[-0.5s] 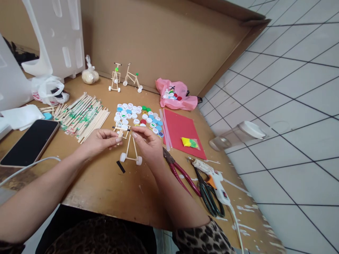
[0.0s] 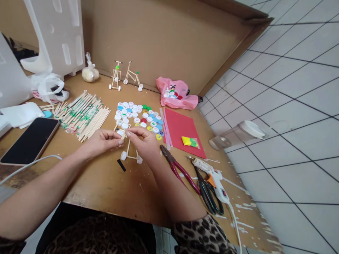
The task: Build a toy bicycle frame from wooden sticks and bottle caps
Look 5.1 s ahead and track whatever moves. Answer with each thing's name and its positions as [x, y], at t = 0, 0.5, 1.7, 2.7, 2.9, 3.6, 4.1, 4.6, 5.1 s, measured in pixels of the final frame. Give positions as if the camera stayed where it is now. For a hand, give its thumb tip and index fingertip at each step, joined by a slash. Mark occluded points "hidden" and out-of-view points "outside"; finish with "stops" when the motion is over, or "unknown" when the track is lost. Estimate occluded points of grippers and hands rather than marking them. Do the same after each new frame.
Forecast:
pair of short wooden sticks: [158, 167] [158, 167] [158, 167] [158, 167] [158, 167] [158, 167] [158, 167] [157, 157] [162, 151]
right hand: [125, 131]/[123, 134] [124, 133]/[122, 136] [154, 129]/[153, 128] [148, 133]/[145, 135] [141, 136]/[138, 138] [127, 137]/[126, 140] [155, 138]/[153, 136] [157, 160]/[153, 150] [157, 152]/[156, 156]

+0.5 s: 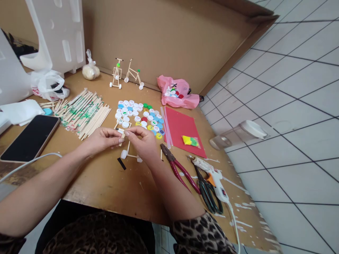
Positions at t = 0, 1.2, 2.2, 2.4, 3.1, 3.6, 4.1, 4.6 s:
right hand: [124, 131]/[123, 135] [155, 128]/[154, 127] [149, 132]/[146, 133] [141, 134]/[139, 137] [128, 135]/[126, 139] [156, 137]/[153, 134] [158, 159]/[154, 148] [158, 151]/[157, 155]

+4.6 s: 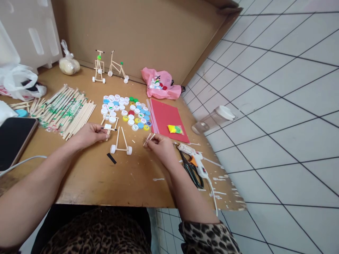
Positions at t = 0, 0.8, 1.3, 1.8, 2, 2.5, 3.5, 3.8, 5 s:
T-shaped stick handlebar with black tips: [109, 131] [109, 131] [107, 132] [107, 130] [107, 130] [107, 124] [108, 121] stops
pair of short wooden sticks: [149, 139] [153, 126] [155, 125] [172, 119] [173, 115] [146, 117] [115, 131] stops
left hand: [112, 137]/[109, 136] [113, 139]/[108, 137] [112, 139]/[108, 136] [112, 135]/[108, 134] [113, 134]/[109, 133] [114, 130]/[110, 129] [113, 128]/[110, 127] [112, 128]/[111, 126] [114, 131]/[111, 128]
right hand: [146, 141]/[146, 145] [143, 128]/[145, 132] [148, 122]/[146, 127] [166, 114]/[159, 117] [166, 110]/[159, 114] [140, 114]/[138, 116] [112, 134]/[110, 134] [114, 134]/[109, 133] [113, 136]/[115, 131]

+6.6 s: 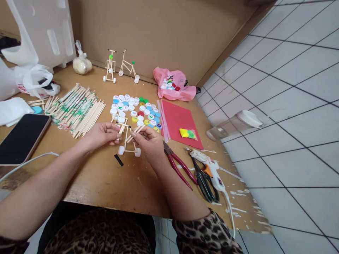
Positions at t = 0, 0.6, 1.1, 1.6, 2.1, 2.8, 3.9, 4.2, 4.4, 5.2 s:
T-shaped stick handlebar with black tips: [122, 128] [122, 128] [123, 126] [123, 127] [121, 127] [117, 134] [111, 140] stops
pair of short wooden sticks: [136, 133] [139, 132] [138, 132] [139, 132] [140, 131] [148, 147] stops
long wooden stick: hidden hidden hidden hidden hidden hidden [93, 119] [93, 118] [94, 118] [99, 102]
long wooden stick: hidden hidden hidden hidden hidden hidden [95, 120] [95, 120] [97, 121] [112, 106]
left hand: [125, 137]/[120, 132] [127, 137]/[122, 132] [129, 136]/[125, 129] [124, 129]/[127, 126] [124, 133]/[120, 129] [117, 142]/[112, 139] [80, 128]/[81, 131] [82, 132]/[85, 136] [83, 133]/[85, 137] [95, 125]/[91, 125]
right hand: [128, 130]/[133, 134] [130, 130]/[133, 132] [130, 130]/[132, 132] [132, 130]/[134, 131] [132, 128]/[134, 130] [145, 142]/[147, 149] [146, 142]/[146, 148] stops

